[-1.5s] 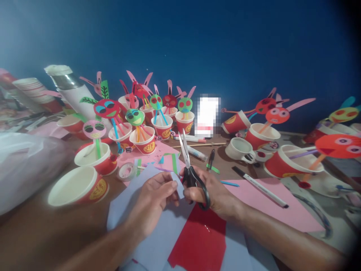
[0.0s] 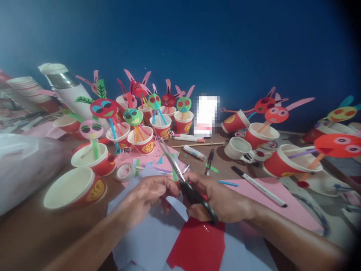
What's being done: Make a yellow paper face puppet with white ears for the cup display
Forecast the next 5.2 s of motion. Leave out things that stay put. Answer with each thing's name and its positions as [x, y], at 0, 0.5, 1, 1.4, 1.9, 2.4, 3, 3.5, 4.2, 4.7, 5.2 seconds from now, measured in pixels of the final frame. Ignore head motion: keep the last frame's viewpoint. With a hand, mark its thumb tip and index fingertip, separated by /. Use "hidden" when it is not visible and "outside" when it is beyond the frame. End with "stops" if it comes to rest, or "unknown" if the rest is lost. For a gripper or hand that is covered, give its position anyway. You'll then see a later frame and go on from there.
black-handled scissors: [185, 184] [183, 196] [182, 195] [181, 196] [201, 152] [196, 164] [193, 163] [187, 174] [191, 162] [177, 189] [175, 191]
small white paper ear piece: [177, 205] [180, 203] [177, 190] [175, 181] [172, 170] [180, 174] [182, 181] [184, 188] [174, 175] [147, 158] [149, 161]
left hand: [170, 191]/[178, 197] [176, 207]/[181, 209] [175, 208]/[182, 210] [171, 211]/[176, 219] [167, 175]/[165, 182] [176, 179]/[174, 182] [177, 185]/[180, 184] [181, 198]/[175, 204] [174, 184]/[169, 191] [151, 166]/[147, 173] [154, 168]/[151, 176]
right hand: [195, 218]/[185, 197] [197, 218]/[187, 203] [198, 219]/[189, 204] [199, 219]/[189, 205] [190, 167]/[193, 155] [180, 182]/[188, 162] [186, 184]/[188, 164] [190, 195]/[183, 180] [184, 185]/[185, 170] [174, 210]/[179, 199] [171, 214]/[175, 200]

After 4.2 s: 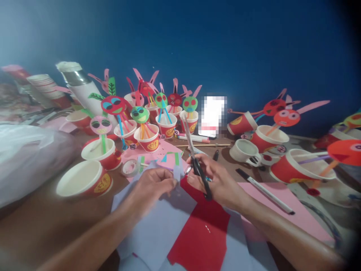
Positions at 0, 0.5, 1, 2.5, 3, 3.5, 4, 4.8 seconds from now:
black-handled scissors: [195, 161] [181, 187] [179, 189] [181, 188] [180, 189] [181, 190] [180, 191] [178, 190]
small white paper ear piece: [178, 173] [153, 155] [154, 158] stops
left hand: [178, 182]/[172, 188] [156, 162]/[152, 169] [159, 165]/[156, 172] [159, 165]/[156, 173] [159, 166]/[157, 172] [154, 163]/[156, 168] stops
right hand: [187, 183]/[189, 168] [177, 206]/[182, 197] [174, 210]/[178, 197] [174, 209]/[176, 196] [171, 211]/[175, 195] [174, 213]/[177, 200] [172, 215]/[175, 199] [171, 211]/[174, 198]

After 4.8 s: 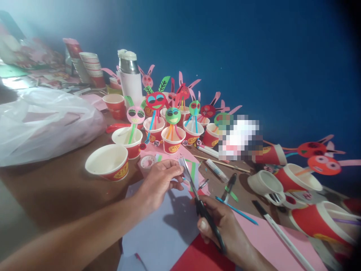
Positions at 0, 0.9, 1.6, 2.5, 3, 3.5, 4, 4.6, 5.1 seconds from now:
black-handled scissors: [199, 203] [200, 203] [210, 196] [220, 205] [233, 232] stops
small white paper ear piece: [183, 164] [183, 166] [180, 169] [177, 162] [189, 169] [190, 170] [198, 185] [207, 211] [201, 193]
left hand: [184, 169]/[180, 174] [186, 171]/[181, 174] [183, 163]/[176, 167] [179, 156]/[173, 159] [189, 166]/[179, 169] [191, 166]/[180, 170] [197, 181]/[189, 186] [205, 210]/[199, 218] [201, 201]/[194, 207]
right hand: [193, 223]/[190, 209] [192, 222]/[189, 208] [209, 209]/[204, 194] [242, 222]/[227, 215] unknown

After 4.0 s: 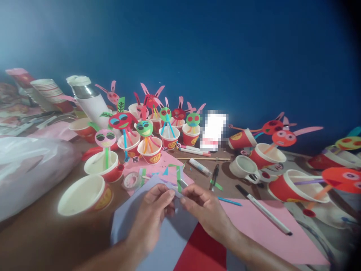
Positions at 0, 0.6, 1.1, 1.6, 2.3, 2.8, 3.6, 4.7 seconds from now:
small white paper ear piece: [177, 194] [190, 216] [183, 200] [185, 204] [183, 200] [169, 196] hidden hidden
white paper sheet with cut edges: [155, 228] [155, 228] [155, 228] [155, 228] [155, 228] [155, 228] [162, 222] [162, 232]
left hand: [174, 192]/[169, 198] [188, 216]/[185, 225] [184, 208]/[179, 216] [184, 207]/[182, 214] [183, 207]/[180, 214] [166, 195]/[169, 194] [154, 199]/[157, 180] [147, 205]/[155, 193]
right hand: [180, 200]/[182, 201] [199, 218]/[198, 218] [190, 187]/[190, 196] [185, 199]/[189, 203] [185, 198]/[190, 204] [189, 192]/[192, 199] [193, 196]/[187, 199] [193, 191]/[189, 194]

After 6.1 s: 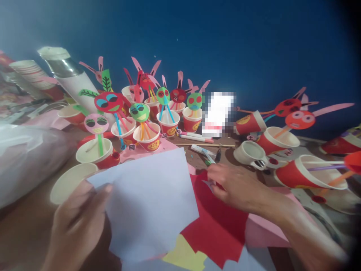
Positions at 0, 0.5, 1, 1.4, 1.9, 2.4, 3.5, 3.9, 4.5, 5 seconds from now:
small white paper ear piece: [208, 183] [213, 217] [238, 139] [230, 141] [220, 147] [219, 147] [206, 168] [191, 170] hidden hidden
white paper sheet with cut edges: hidden [168, 234] [210, 150] [201, 156] [198, 168] [198, 167] [189, 200] [179, 195] [175, 195] [175, 195]
yellow paper face: [184, 212] [184, 212] [184, 212] [184, 212] [184, 215] [184, 217] [136, 242] [168, 209] [175, 196] [174, 197]
right hand: [216, 182]/[217, 188] [213, 208]/[212, 216] [236, 141]/[237, 142] [229, 143]/[229, 146] [219, 150]/[217, 151] [218, 149]/[217, 150] [203, 170]/[205, 172] [196, 172]/[194, 173] [188, 220]/[190, 222] [188, 208]/[185, 211]

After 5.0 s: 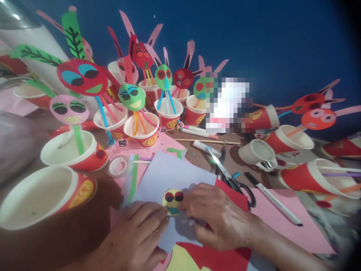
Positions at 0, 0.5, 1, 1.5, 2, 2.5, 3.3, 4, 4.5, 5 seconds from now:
small white paper ear piece: hidden hidden hidden [181, 192] [174, 195] [166, 191] [163, 191] [161, 190] [174, 218] [174, 217]
small white paper ear piece: hidden hidden [195, 185] [187, 179] [184, 185] [181, 192] [188, 209] [180, 191] hidden hidden
left hand: [166, 243]/[172, 223] [164, 235]/[170, 222] [160, 234]/[168, 225] [167, 204]/[171, 206] [174, 204]/[167, 216] [166, 202]/[162, 217] [164, 207]/[157, 212] [159, 204]/[152, 218] [164, 231]/[159, 249] [166, 231]/[163, 249]
right hand: [192, 220]/[188, 224] [193, 206]/[183, 205] [195, 191]/[194, 192] [184, 189]/[186, 194] [176, 196]/[180, 202] [174, 200]/[175, 205] [184, 219]/[175, 223] [172, 197]/[174, 202] [196, 200]/[197, 209] [203, 202]/[196, 202]

